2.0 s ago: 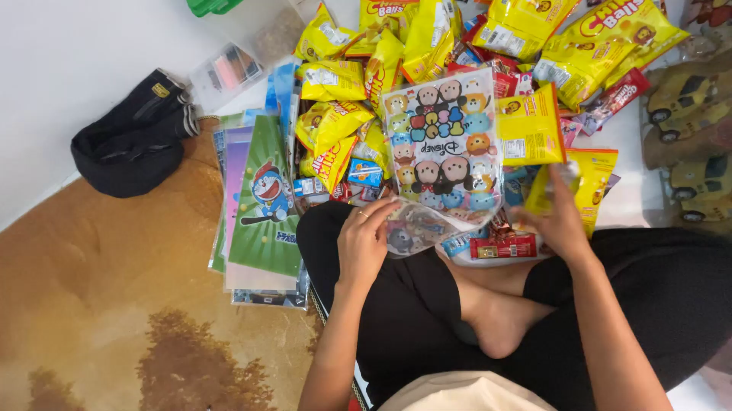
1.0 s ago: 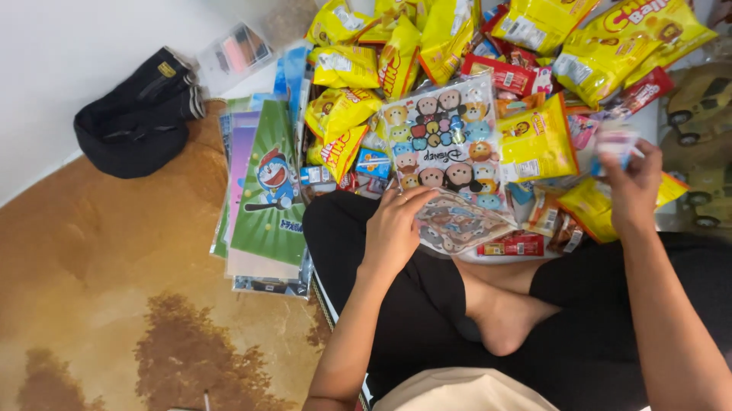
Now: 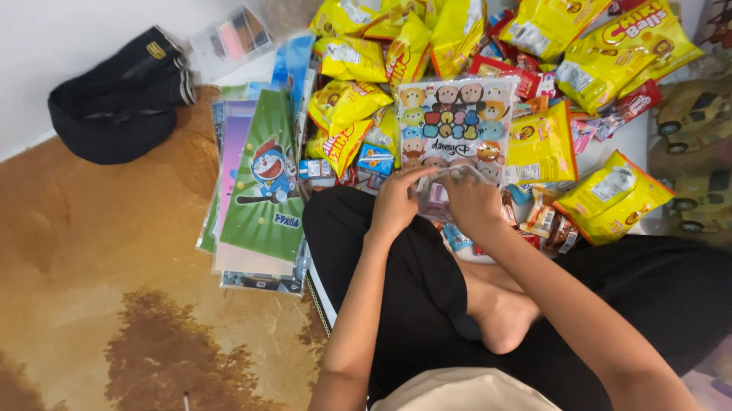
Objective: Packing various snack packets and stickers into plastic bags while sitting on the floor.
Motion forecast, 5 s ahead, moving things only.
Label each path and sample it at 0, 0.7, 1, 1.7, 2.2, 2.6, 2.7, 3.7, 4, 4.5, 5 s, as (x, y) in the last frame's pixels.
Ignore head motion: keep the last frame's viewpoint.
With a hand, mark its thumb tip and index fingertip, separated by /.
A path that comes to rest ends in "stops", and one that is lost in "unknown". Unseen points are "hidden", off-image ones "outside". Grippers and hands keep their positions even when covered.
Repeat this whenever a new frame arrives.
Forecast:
Disney Tsum Tsum plastic bag: (454, 143) (449, 150) (449, 150) (455, 147) (457, 148) (457, 148) (455, 147) (459, 147) (459, 149) (462, 156) (463, 154)
orange-brown snack packet: (541, 212) (540, 205) (544, 202) (503, 197) (467, 194) (467, 194) (467, 194) hidden hidden hidden hidden
red wafer packet: (520, 242) (520, 242) (520, 242) (520, 242) (520, 242) (503, 239) (503, 238) (466, 212) (453, 204) stops
right hand: (455, 196)/(451, 184) (532, 213)/(547, 192) (536, 207)/(564, 179) (456, 207)/(456, 190) (496, 224)/(520, 195) (505, 260)/(526, 214) (519, 248)/(523, 230) (463, 195)/(463, 187) (518, 154)/(525, 137) (582, 130)/(568, 109) (548, 191)/(573, 184)

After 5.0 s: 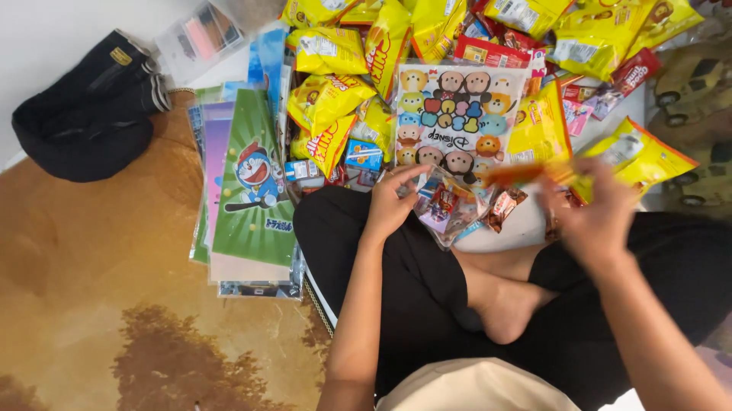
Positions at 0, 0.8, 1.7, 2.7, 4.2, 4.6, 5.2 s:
orange snack stick packet: (528, 174) (455, 186) (455, 186) (455, 186) hidden hidden hidden
small pink candy packet: hidden hidden (475, 198) (435, 193) hidden hidden hidden
yellow Chiki Balls bag: (538, 129) (538, 129) (538, 129) (538, 118) (452, 203) (446, 228) (443, 197)
right hand: (546, 182)/(572, 172) (484, 220)/(485, 212) (475, 208)/(484, 189) (524, 154)/(527, 135) (475, 221)/(475, 201) (464, 256)/(457, 239) (480, 206)/(469, 193)

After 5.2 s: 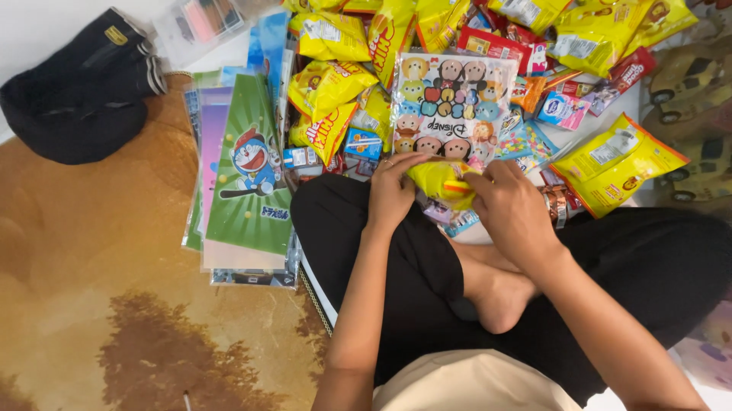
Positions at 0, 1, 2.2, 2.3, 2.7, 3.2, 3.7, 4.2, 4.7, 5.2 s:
Disney Tsum Tsum plastic bag: (448, 129) (450, 129) (455, 129) (452, 126) (467, 139) (540, 103) (588, 173) outside outside outside
yellow Chiki Balls bag: (444, 183) (436, 181) (446, 177) (445, 174) (470, 118) hidden hidden hidden hidden hidden
left hand: (405, 180)/(428, 158) (402, 173)/(402, 167) (397, 174)/(398, 157) (397, 174)/(397, 156) (379, 121)/(381, 102) (410, 50)/(402, 26) (602, 105)/(607, 50) (435, 168)/(451, 110) (403, 145)/(411, 122) (357, 147)/(363, 132)
right hand: (480, 193)/(469, 181) (472, 187)/(456, 175) (475, 194)/(483, 192) (477, 189)/(482, 187) (546, 129)/(557, 134) (731, 48)/outside (512, 235)/(558, 180) outside outside outside

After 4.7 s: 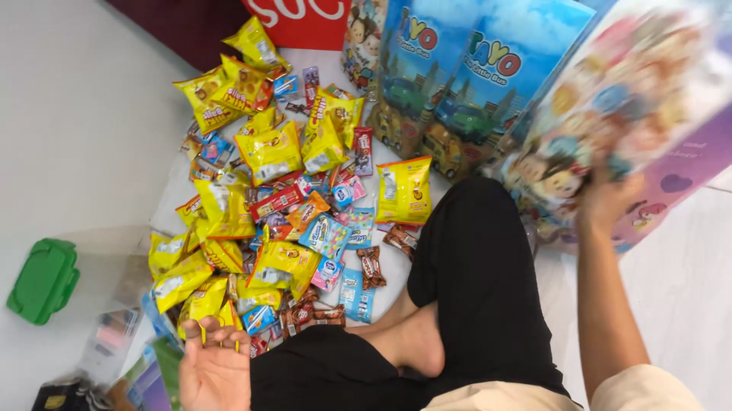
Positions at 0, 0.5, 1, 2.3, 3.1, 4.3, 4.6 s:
Disney Tsum Tsum plastic bag: (612, 114) (611, 127) (502, 223) stops
green Doraemon plastic bag: (169, 371) (169, 371) (169, 371) outside (277, 258) (282, 240) (289, 234)
left hand: (192, 345)/(188, 328) (208, 349)/(207, 336) (231, 354)/(223, 340) (177, 381)/(169, 383) (325, 302)/(336, 298) (327, 312)/(324, 298) (310, 300)/(312, 286)
right hand: (599, 150)/(616, 151) (614, 153)/(618, 152) (589, 160)/(600, 180) (411, 259)/(404, 248) (377, 262)/(367, 214) (367, 279)/(366, 262) (361, 263)/(358, 240)

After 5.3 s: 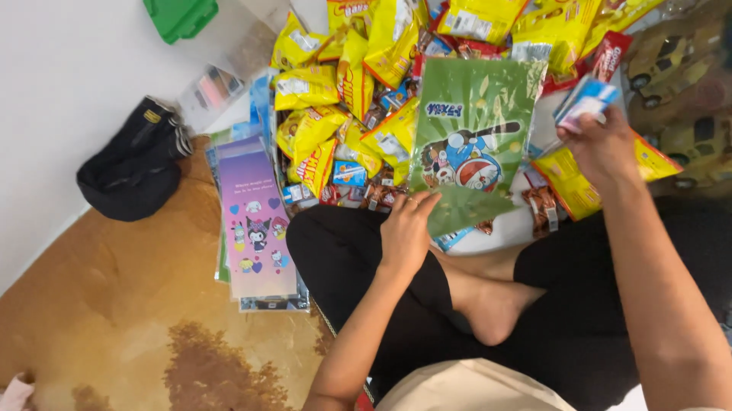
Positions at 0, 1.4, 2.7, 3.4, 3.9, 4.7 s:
yellow Chiki Balls bag: (583, 177) (583, 177) (583, 177) (628, 161) (606, 170) (606, 170)
pink and blue milk carton: (587, 105) (455, 207) stops
brown chocolate snack packet: (541, 210) (533, 207) (476, 193) (478, 194) (478, 194) hidden
red and purple cookie packet: hidden hidden hidden hidden (539, 145) (475, 185)
left hand: (413, 219)/(437, 195) (419, 218)/(431, 190) (425, 221)/(443, 194) (425, 221)/(443, 195) (431, 215)/(444, 192) (424, 218)/(441, 191)
right hand: (580, 114)/(591, 106) (522, 220)/(547, 197) (474, 205)/(486, 202) (546, 179)/(539, 161) (574, 134)/(590, 137) (477, 203)/(482, 199)

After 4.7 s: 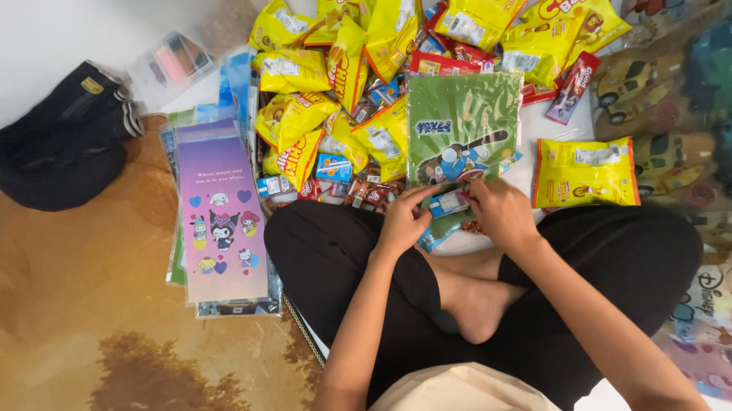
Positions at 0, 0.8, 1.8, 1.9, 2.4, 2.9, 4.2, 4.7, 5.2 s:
yellow Chiki Balls bag: (586, 172) (586, 172) (586, 172) (586, 172) (572, 171) (550, 156) (563, 151) stops
green Doraemon plastic bag: (462, 145) (466, 149) (463, 144) (462, 143) (462, 145) (462, 145) (480, 136) (481, 142) (472, 140)
orange snack stick packet: hidden hidden (473, 196) (473, 197) (465, 221) (465, 221) hidden hidden hidden
small dark candy packet: hidden hidden hidden hidden hidden hidden hidden (393, 85) (402, 114)
left hand: (422, 214)/(441, 186) (429, 212)/(448, 186) (425, 214)/(446, 189) (425, 213)/(445, 189) (426, 214)/(445, 189) (422, 213)/(441, 188) (404, 121)/(392, 103) (401, 98)/(405, 79) (414, 115)/(413, 101)
right hand: (471, 200)/(478, 196) (519, 107)/(513, 100) (472, 217)/(463, 213) (463, 224)/(458, 207) (534, 195)/(549, 157) (515, 189)/(526, 156) (531, 190)/(522, 186) (531, 200)/(525, 187) (532, 197)/(522, 188)

